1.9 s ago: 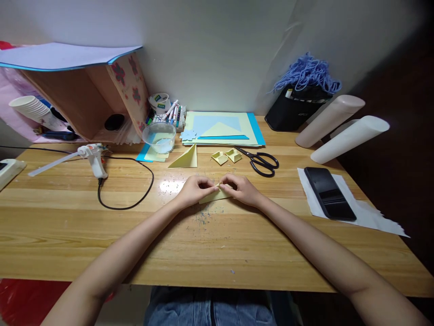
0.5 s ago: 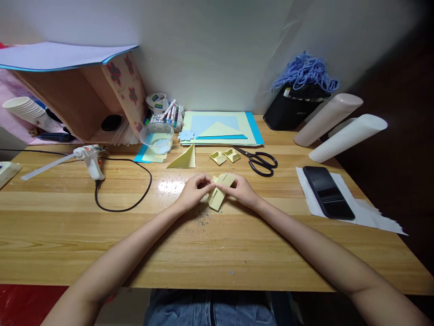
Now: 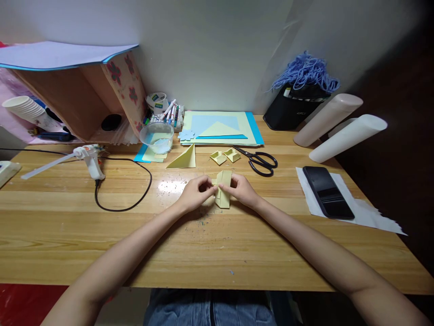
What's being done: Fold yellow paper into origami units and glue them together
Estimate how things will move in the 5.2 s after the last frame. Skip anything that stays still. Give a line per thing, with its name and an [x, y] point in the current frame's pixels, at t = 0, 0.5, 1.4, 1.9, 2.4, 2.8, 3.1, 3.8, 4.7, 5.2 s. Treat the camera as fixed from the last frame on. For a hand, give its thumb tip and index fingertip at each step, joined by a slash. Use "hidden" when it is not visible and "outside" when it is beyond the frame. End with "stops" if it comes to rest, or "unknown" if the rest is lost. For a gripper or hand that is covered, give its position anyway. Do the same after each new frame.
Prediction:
right hand: [219, 186]/[218, 183] [219, 187]/[219, 185] [221, 182]/[221, 183] [223, 177]/[224, 179] [219, 183]/[222, 184] [219, 183]/[221, 185] [219, 184]/[219, 186] [219, 185]/[222, 184] [221, 181]/[224, 186] [218, 185]/[224, 188]

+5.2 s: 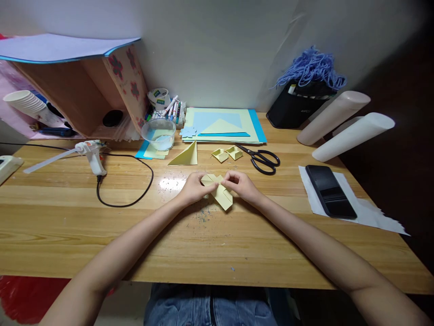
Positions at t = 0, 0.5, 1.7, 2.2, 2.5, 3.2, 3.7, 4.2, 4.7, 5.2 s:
right hand: [220, 182]/[226, 185] [224, 176]/[226, 179] [223, 190]/[222, 190] [222, 190]/[223, 191] [223, 189]/[223, 190] [225, 189]/[224, 191] [223, 189]/[224, 190] [224, 192]/[224, 191] [221, 185]/[223, 186] [220, 185]/[223, 187]

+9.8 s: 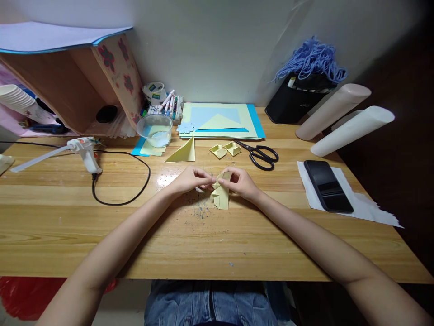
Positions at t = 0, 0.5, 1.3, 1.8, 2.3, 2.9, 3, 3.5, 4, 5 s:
folded yellow paper: [221, 190] [221, 191] [213, 182] [213, 187] [216, 182] [216, 184] [216, 184] [216, 189] [216, 190] [215, 195]
left hand: [216, 181]/[215, 186] [215, 185]/[214, 188] [214, 176]/[214, 178] [216, 181]/[215, 177] [213, 176]/[212, 167] [214, 174]/[213, 174] [213, 171]/[212, 179] [214, 180]/[213, 182] [215, 184]/[211, 185] [213, 186]/[211, 190]

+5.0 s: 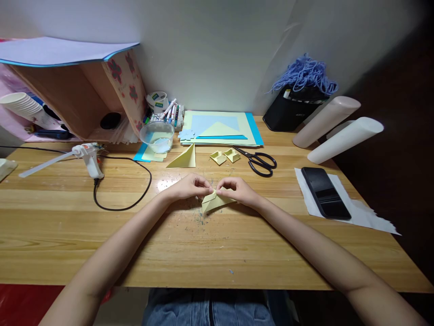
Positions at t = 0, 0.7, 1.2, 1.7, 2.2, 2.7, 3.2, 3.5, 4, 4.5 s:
folded yellow paper: [216, 201] [217, 198] [218, 198] [218, 201] [217, 202] [217, 203] [218, 192] [216, 183] [216, 194] [215, 196]
left hand: [213, 192]/[211, 196] [213, 189]/[213, 192] [218, 191]/[212, 194] [215, 190]/[213, 193] [210, 192]/[211, 194] [211, 192]/[211, 194] [210, 183]/[210, 185] [209, 179]/[208, 183] [214, 183]/[208, 194] [214, 183]/[207, 192]
right hand: [217, 193]/[217, 193] [218, 189]/[219, 190] [217, 189]/[218, 187] [217, 190]/[220, 190] [217, 190]/[219, 192] [216, 191]/[219, 193] [222, 179]/[220, 184] [225, 175]/[225, 178] [219, 184]/[222, 185] [219, 187]/[219, 185]

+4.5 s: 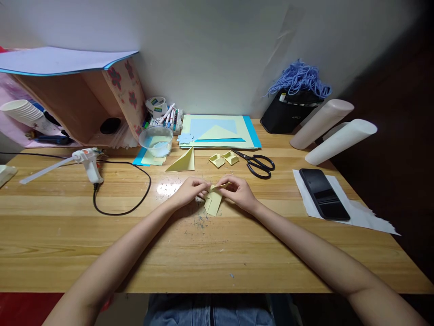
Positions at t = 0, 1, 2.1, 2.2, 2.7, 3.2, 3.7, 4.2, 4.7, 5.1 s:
left hand: [213, 186]/[207, 195] [213, 192]/[212, 197] stops

